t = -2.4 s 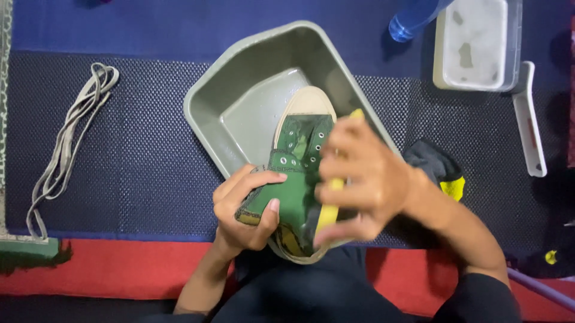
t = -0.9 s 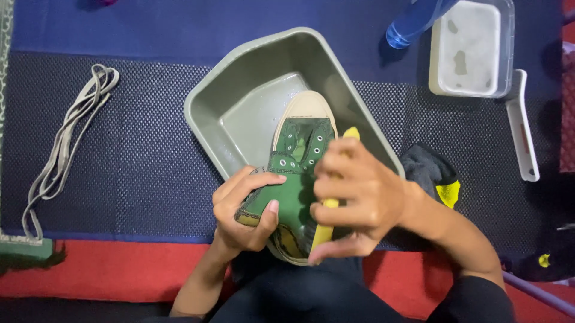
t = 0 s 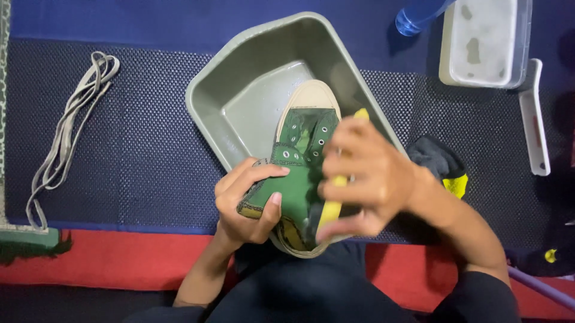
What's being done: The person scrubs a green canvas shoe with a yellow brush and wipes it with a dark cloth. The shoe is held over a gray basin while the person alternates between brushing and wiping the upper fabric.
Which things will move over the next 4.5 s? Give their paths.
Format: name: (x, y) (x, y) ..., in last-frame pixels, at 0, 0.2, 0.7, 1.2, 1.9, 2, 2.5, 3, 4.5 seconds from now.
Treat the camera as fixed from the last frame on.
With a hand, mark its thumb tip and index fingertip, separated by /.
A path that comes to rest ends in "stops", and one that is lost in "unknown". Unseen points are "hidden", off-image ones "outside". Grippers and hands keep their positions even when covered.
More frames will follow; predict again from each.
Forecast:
yellow scrub brush: (339, 179) (338, 185) (341, 180) (336, 193) (337, 180) (336, 182) (335, 183) (337, 171) (343, 170)
right hand: (314, 249)/(332, 202) (313, 254)/(334, 205) (315, 244)/(338, 195) (313, 254)/(334, 206) (311, 242)/(333, 193) (310, 252)/(330, 200) (309, 240)/(330, 189) (309, 247)/(330, 196) (313, 236)/(338, 186)

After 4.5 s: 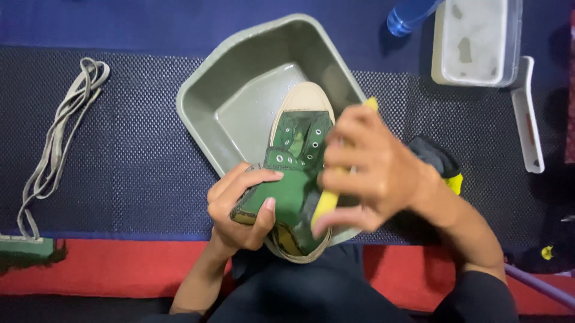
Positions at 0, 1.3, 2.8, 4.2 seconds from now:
yellow scrub brush: (340, 168) (329, 182) (336, 162) (330, 170)
right hand: (309, 236)/(334, 184) (309, 246)/(328, 194) (312, 239)/(333, 191) (309, 247)/(326, 196)

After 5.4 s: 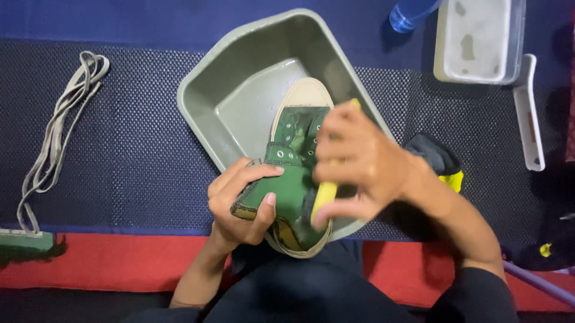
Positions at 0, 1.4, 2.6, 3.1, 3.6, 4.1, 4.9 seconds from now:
yellow scrub brush: (332, 164) (328, 174) (330, 177) (332, 168) (330, 185) (333, 169) (334, 166)

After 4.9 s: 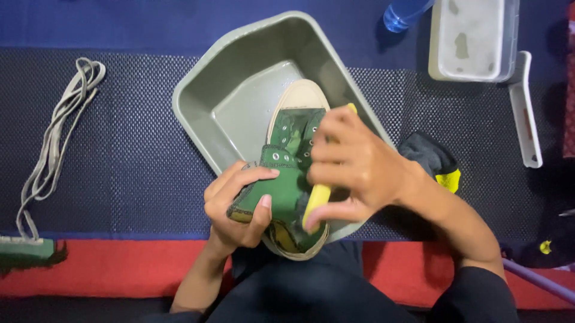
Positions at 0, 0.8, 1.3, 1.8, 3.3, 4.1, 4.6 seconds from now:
yellow scrub brush: (327, 169) (326, 182) (325, 177) (322, 193) (325, 186) (322, 189) (327, 174)
right hand: (304, 245)/(326, 193) (301, 251)/(326, 200) (303, 245)/(326, 194) (303, 253)/(327, 202) (302, 254)/(330, 204) (305, 248)/(331, 196) (303, 247)/(325, 197)

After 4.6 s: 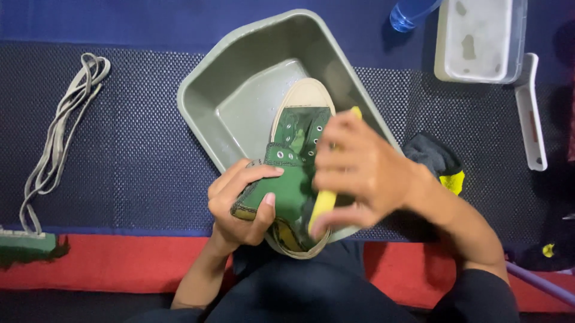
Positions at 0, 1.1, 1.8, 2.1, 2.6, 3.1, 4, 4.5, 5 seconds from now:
green canvas shoe: (289, 170) (288, 176) (293, 180) (277, 178) (263, 174) (329, 175) (327, 181) (322, 183) (323, 183)
yellow scrub brush: (332, 173) (330, 186) (392, 50) (426, 80) (428, 119) (474, 163) (347, 202) (318, 209) (343, 174)
gray plastic basin: (288, 120) (288, 120) (288, 120) (290, 144) (307, 148) (334, 155) (319, 158) stops
left hand: (271, 197)/(277, 175) (270, 198)/(276, 176) (267, 199)/(275, 174) (233, 195)/(236, 174) (193, 177)/(199, 147) (258, 156)/(273, 131) (276, 169)/(296, 154) stops
right hand: (308, 247)/(330, 197) (309, 248)/(336, 197) (349, 89)/(396, 60) (372, 111)/(405, 91) (382, 146)/(406, 113) (425, 179)/(446, 142) (297, 225)/(285, 228) (281, 230)/(262, 230) (285, 206)/(276, 212)

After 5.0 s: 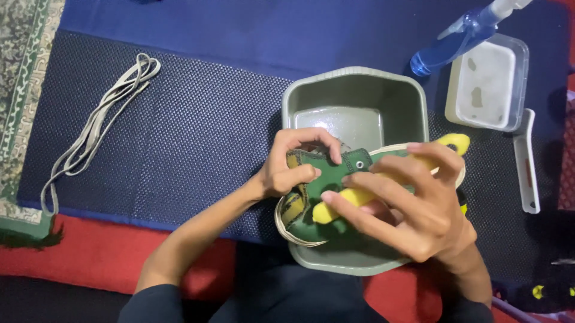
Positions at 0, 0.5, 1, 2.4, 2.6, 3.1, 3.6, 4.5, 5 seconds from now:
yellow scrub brush: (389, 179) (368, 201) (365, 200) (370, 199) (370, 198) (366, 207) (381, 192) (375, 208) (384, 202)
right hand: (331, 201)/(322, 206) (333, 217)/(324, 214) (334, 222)/(314, 217) (325, 218)/(319, 215) (332, 212)/(319, 214) (321, 226)/(318, 222) (324, 226)/(321, 220) (333, 227)/(326, 218) (330, 230)/(321, 223)

